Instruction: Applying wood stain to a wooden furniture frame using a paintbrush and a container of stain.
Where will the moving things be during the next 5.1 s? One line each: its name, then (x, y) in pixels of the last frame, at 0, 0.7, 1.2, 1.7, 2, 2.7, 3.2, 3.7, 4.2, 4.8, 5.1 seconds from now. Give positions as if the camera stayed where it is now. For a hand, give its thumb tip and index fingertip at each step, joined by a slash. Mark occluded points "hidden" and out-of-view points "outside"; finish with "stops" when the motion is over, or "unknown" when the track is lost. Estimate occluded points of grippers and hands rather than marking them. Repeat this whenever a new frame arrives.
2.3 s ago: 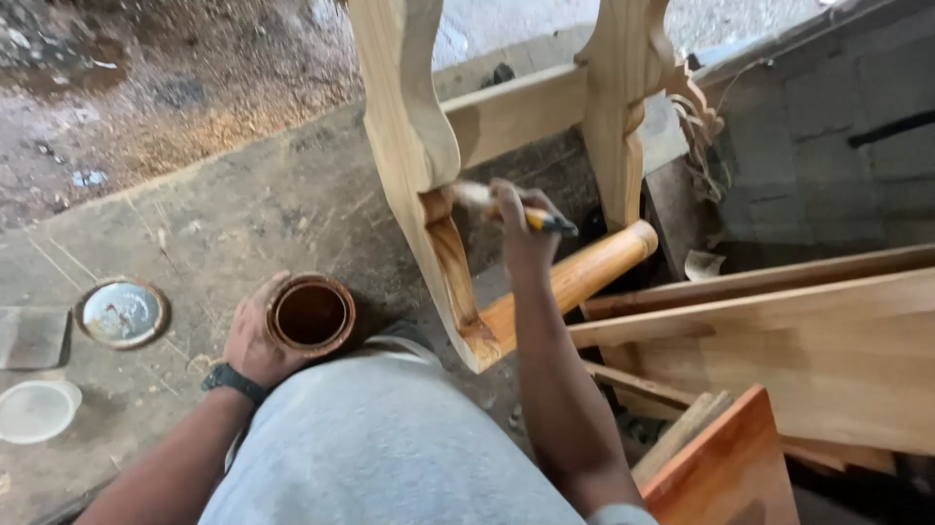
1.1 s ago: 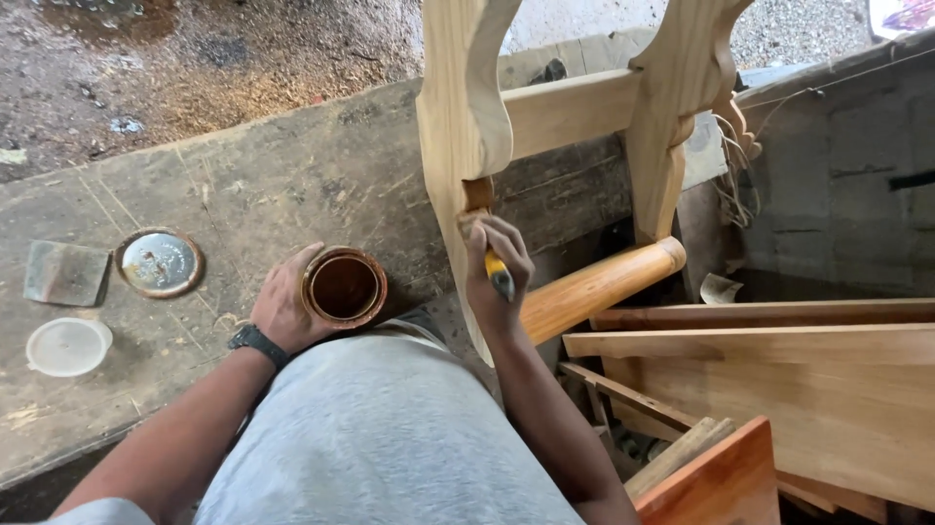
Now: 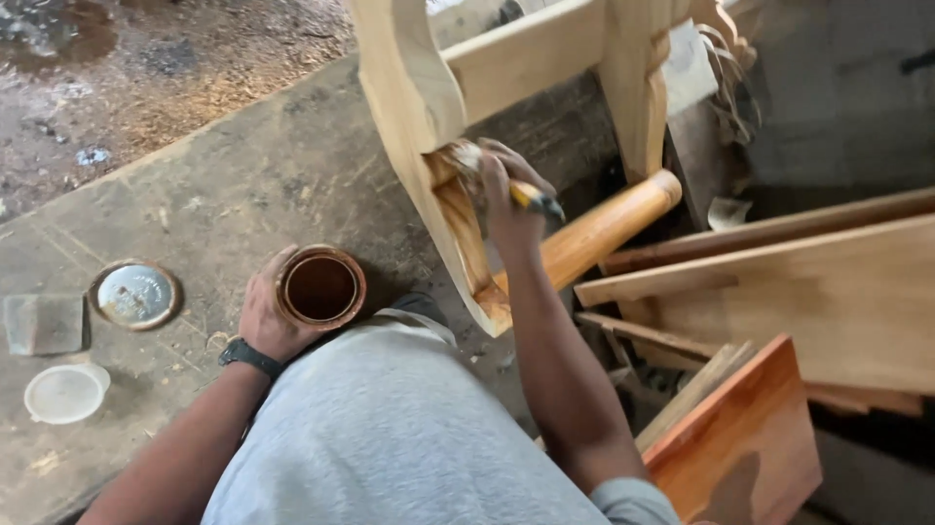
open can of wood stain: (320, 289) (317, 287) (315, 287) (315, 286) (317, 285) (383, 272) (419, 273) (420, 270) (423, 274) (354, 253) (315, 263)
yellow-handled paintbrush: (507, 184) (513, 170) (519, 162) (508, 203) (513, 212) (619, 271) (542, 264) (492, 243) (541, 246) (557, 195) (561, 38)
left hand: (342, 320)/(295, 248) (342, 319)/(297, 253) (345, 318)/(299, 249) (342, 315)/(302, 253) (346, 318)/(297, 249) (408, 310)/(372, 234) (434, 315)/(420, 224) (427, 311)/(414, 216) (426, 316)/(415, 225) (384, 289)/(339, 200) (333, 301)/(291, 232)
right hand: (485, 158)/(479, 162) (488, 144)/(478, 152) (496, 134)/(491, 130) (484, 179)/(477, 183) (474, 187)/(469, 193) (574, 268)/(601, 251) (495, 270)/(517, 243) (445, 261)/(464, 237) (509, 248)/(520, 240) (526, 190)/(532, 174) (529, 26)/(551, 0)

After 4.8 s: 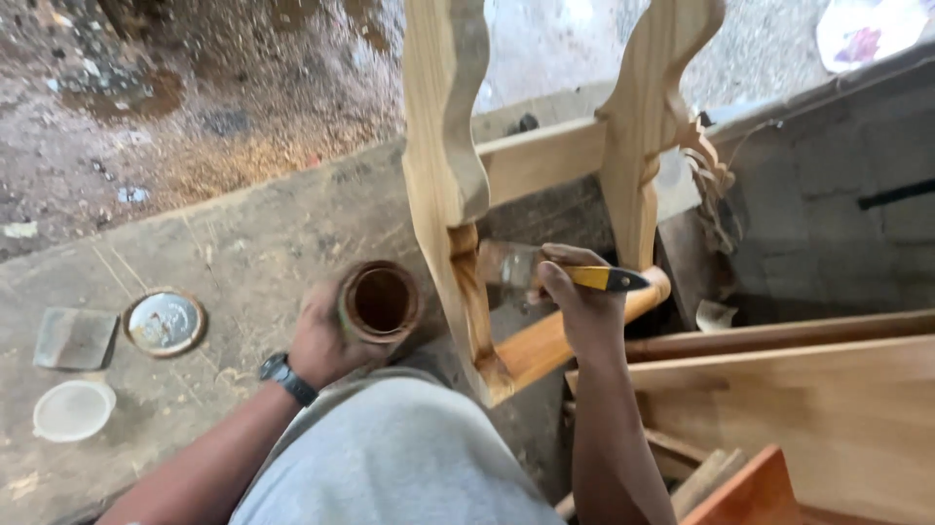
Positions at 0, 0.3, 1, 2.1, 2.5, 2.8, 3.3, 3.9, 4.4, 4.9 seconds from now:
open can of wood stain: (378, 303) (337, 310) stops
yellow-handled paintbrush: (562, 273) (577, 155) (515, 177) (504, 181) (506, 166) (536, 127) (509, 162) (489, 182) (468, 172) (532, 151)
left hand: (398, 340)/(374, 256) (346, 347)/(321, 280) (359, 346)/(312, 274) (354, 344)/(308, 274) (353, 350)/(308, 277) (355, 347)/(309, 276) (353, 346)/(307, 276) (358, 342)/(310, 274) (357, 343)/(308, 276) (352, 338)/(311, 277)
right hand: (537, 266)/(542, 253) (554, 144)/(571, 129) (498, 165)/(507, 179) (483, 167)/(491, 168) (483, 155)/(490, 163) (531, 112)/(533, 98) (499, 149)/(496, 139) (441, 154)/(446, 140) (441, 159)/(437, 150) (521, 127)/(508, 138)

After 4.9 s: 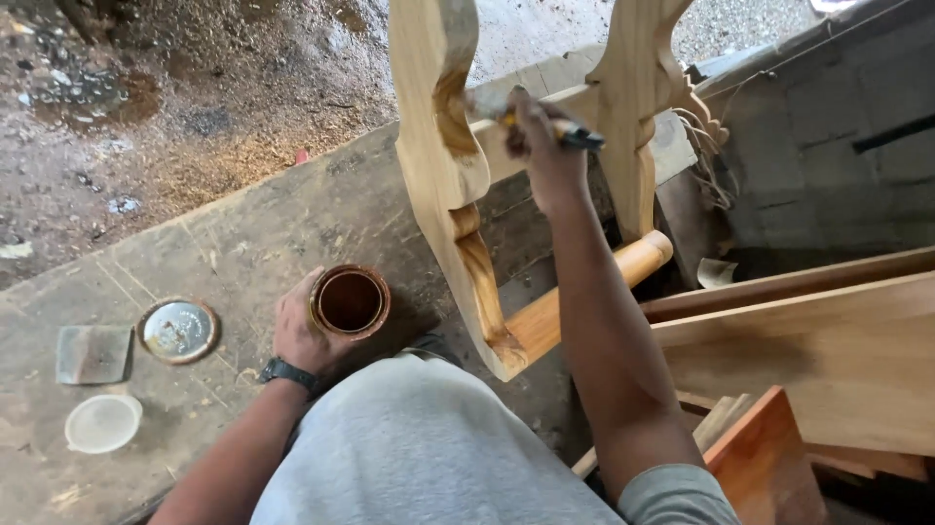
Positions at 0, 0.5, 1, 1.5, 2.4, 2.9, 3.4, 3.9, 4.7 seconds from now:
yellow-handled paintbrush: (533, 125) (554, 146) (548, 193) (537, 148) (514, 246) (513, 247) (516, 250) (515, 256) (498, 244)
right hand: (521, 102)/(507, 114) (541, 133)/(536, 143) (544, 183)/(532, 174) (527, 128)/(516, 148) (497, 237)/(493, 227) (500, 235)/(495, 224) (498, 234)/(492, 227) (498, 242)/(491, 235) (481, 240)/(478, 218)

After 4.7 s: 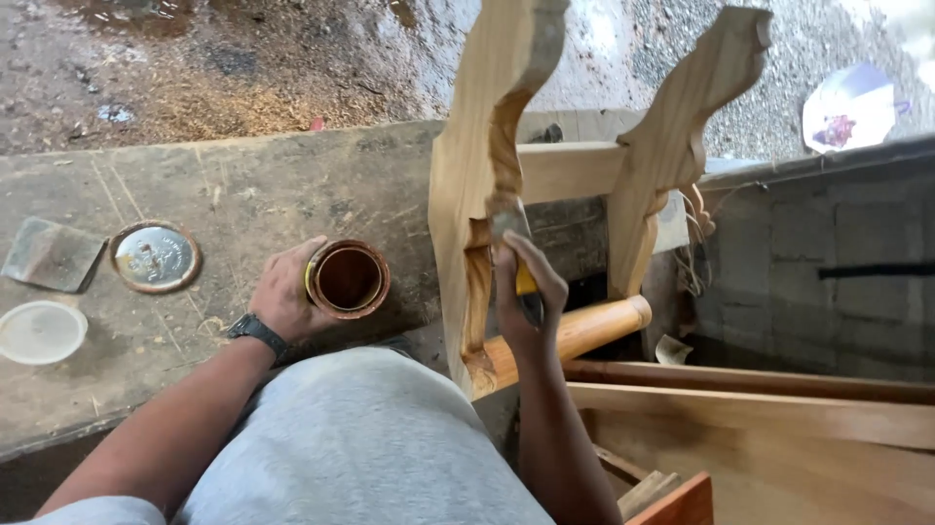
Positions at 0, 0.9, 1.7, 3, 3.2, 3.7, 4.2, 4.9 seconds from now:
open can of wood stain: (348, 279) (348, 277) (343, 275) (320, 272) (324, 272) (317, 272) stops
yellow-handled paintbrush: (519, 262) (558, 237) (583, 237) (553, 275) (549, 273) (565, 269) (543, 270) (538, 282)
left hand: (357, 314)/(324, 239) (363, 313)/(334, 237) (355, 315)/(331, 250) (315, 292)/(316, 287) (324, 300)/(313, 284) (326, 306)/(303, 265) (322, 305)/(307, 269) (319, 306)/(309, 274)
right hand: (503, 254)/(507, 232) (558, 222)/(544, 205) (573, 228)/(563, 234) (556, 264)/(560, 242) (550, 265)/(555, 246) (566, 264)/(574, 240) (547, 271)/(556, 249) (540, 275)/(542, 256)

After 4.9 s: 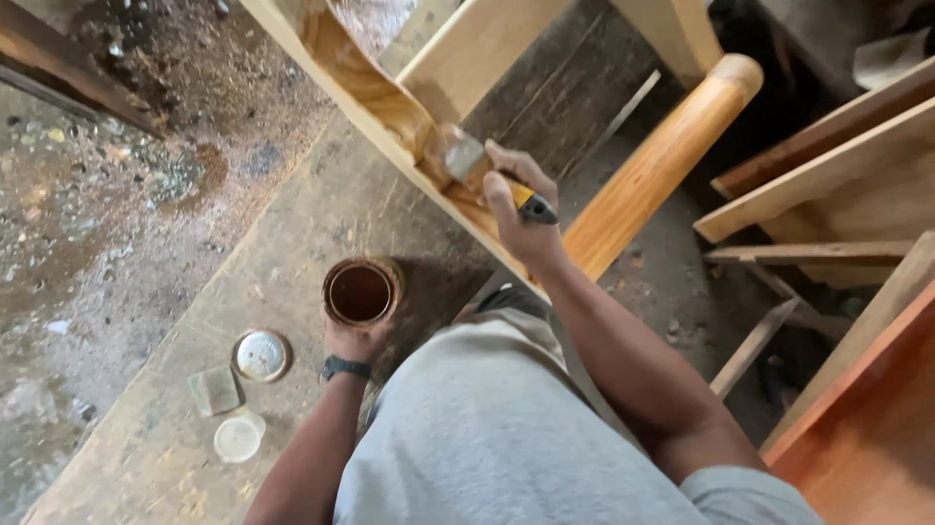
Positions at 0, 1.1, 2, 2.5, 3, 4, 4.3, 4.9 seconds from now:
yellow-handled paintbrush: (500, 179) (455, 214) (433, 223) (438, 226) (437, 220) (454, 212) (477, 190) (482, 154)
left hand: (388, 313)/(357, 297) (389, 310)/(348, 291) (403, 311)/(341, 281) (404, 312)/(339, 279) (404, 315)/(351, 285) stops
right hand: (492, 173)/(487, 149) (444, 205)/(446, 176) (423, 231)/(410, 209) (425, 225)/(418, 205) (419, 213)/(416, 188) (438, 216)/(425, 198) (470, 190)/(456, 173) (464, 148)/(453, 147)

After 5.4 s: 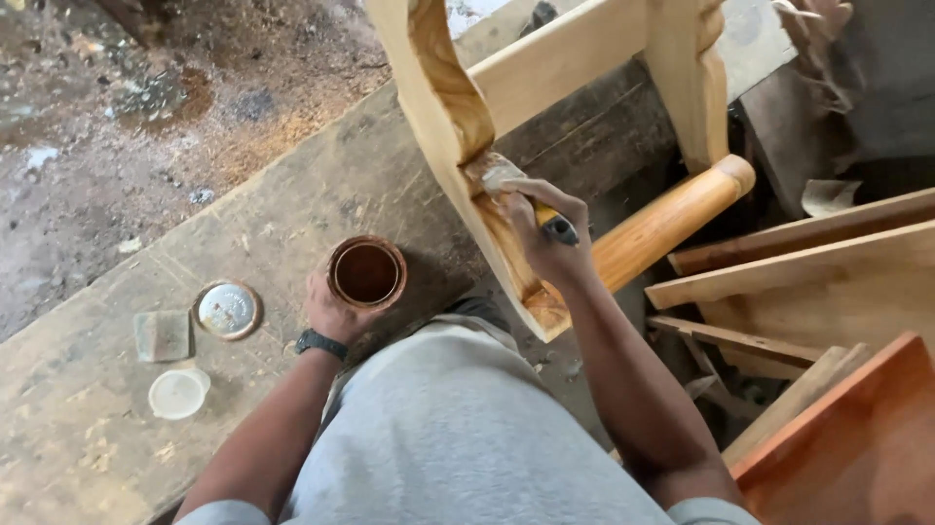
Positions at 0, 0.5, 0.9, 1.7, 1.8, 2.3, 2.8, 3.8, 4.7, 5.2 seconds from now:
yellow-handled paintbrush: (527, 201) (540, 192) (544, 89) outside outside outside outside outside outside outside
left hand: (398, 306)/(349, 265) (390, 311)/(353, 263) (392, 304)/(347, 250) stops
right hand: (512, 194)/(501, 186) (528, 185)/(513, 184) (530, 78)/(514, 60) outside outside outside outside outside outside outside

